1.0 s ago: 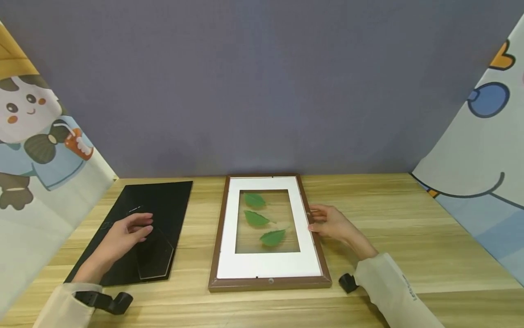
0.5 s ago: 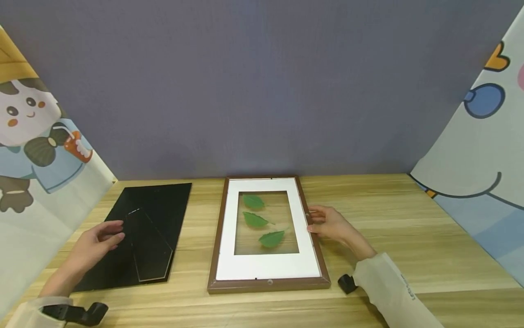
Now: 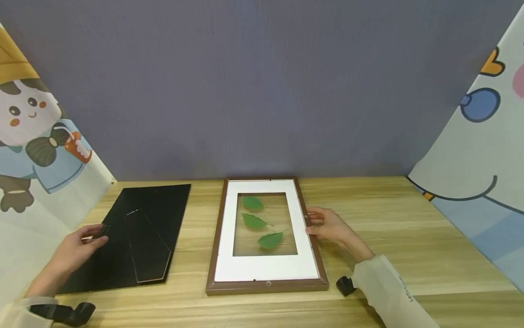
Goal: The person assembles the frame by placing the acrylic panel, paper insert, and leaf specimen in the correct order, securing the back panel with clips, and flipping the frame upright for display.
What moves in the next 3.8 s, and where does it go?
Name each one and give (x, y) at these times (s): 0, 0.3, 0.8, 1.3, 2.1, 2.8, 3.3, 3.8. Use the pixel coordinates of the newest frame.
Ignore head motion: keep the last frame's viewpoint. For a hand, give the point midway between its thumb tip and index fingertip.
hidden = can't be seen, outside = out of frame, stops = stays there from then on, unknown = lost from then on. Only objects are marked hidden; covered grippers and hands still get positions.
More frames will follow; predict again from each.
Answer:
black frame back panel with stand: (136, 231) (135, 232) (135, 232) (136, 232) (149, 230) (171, 228) (179, 227) (180, 227)
left hand: (101, 232) (95, 234) (96, 233) (97, 234) (109, 233) (131, 229) (136, 227) (130, 228)

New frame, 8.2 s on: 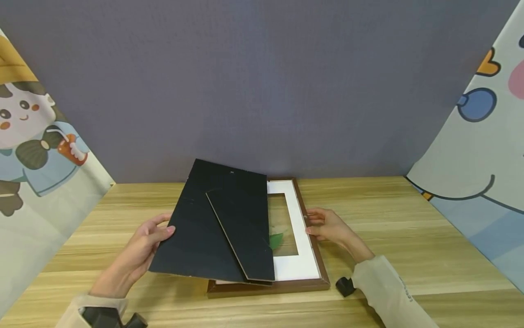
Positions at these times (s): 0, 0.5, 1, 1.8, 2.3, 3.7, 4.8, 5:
black frame back panel with stand: (223, 219) (242, 220) (254, 224) (264, 223) (264, 225) stops
left hand: (177, 224) (199, 225) (215, 227) (228, 228) (229, 232) (225, 235) (227, 238) (228, 245)

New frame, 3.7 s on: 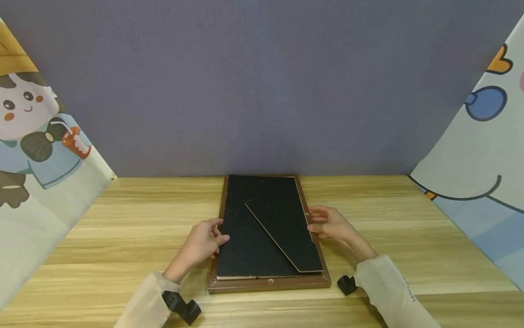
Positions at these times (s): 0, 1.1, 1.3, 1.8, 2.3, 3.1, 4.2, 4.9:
left hand: (227, 230) (228, 233) (229, 240) (232, 261) (233, 257) (234, 258) (236, 240) (235, 242)

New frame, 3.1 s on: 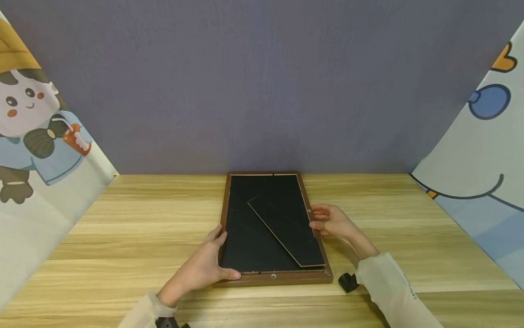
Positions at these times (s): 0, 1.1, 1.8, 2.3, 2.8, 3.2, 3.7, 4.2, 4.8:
left hand: (235, 256) (237, 237) (236, 240) (233, 237) (228, 236) stops

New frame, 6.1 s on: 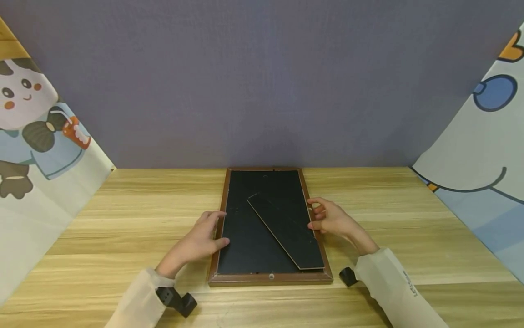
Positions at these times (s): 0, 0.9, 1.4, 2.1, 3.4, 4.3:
left hand: (228, 228) (256, 247) (259, 252) (259, 253) (253, 244) (228, 225)

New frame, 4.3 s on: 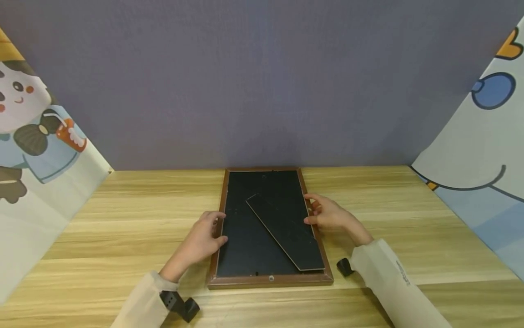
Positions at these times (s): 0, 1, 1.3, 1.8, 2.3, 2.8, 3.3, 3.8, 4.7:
right hand: (306, 209) (303, 199) (303, 200) (303, 200) (303, 200) (302, 200) (301, 195) (290, 189) (277, 178)

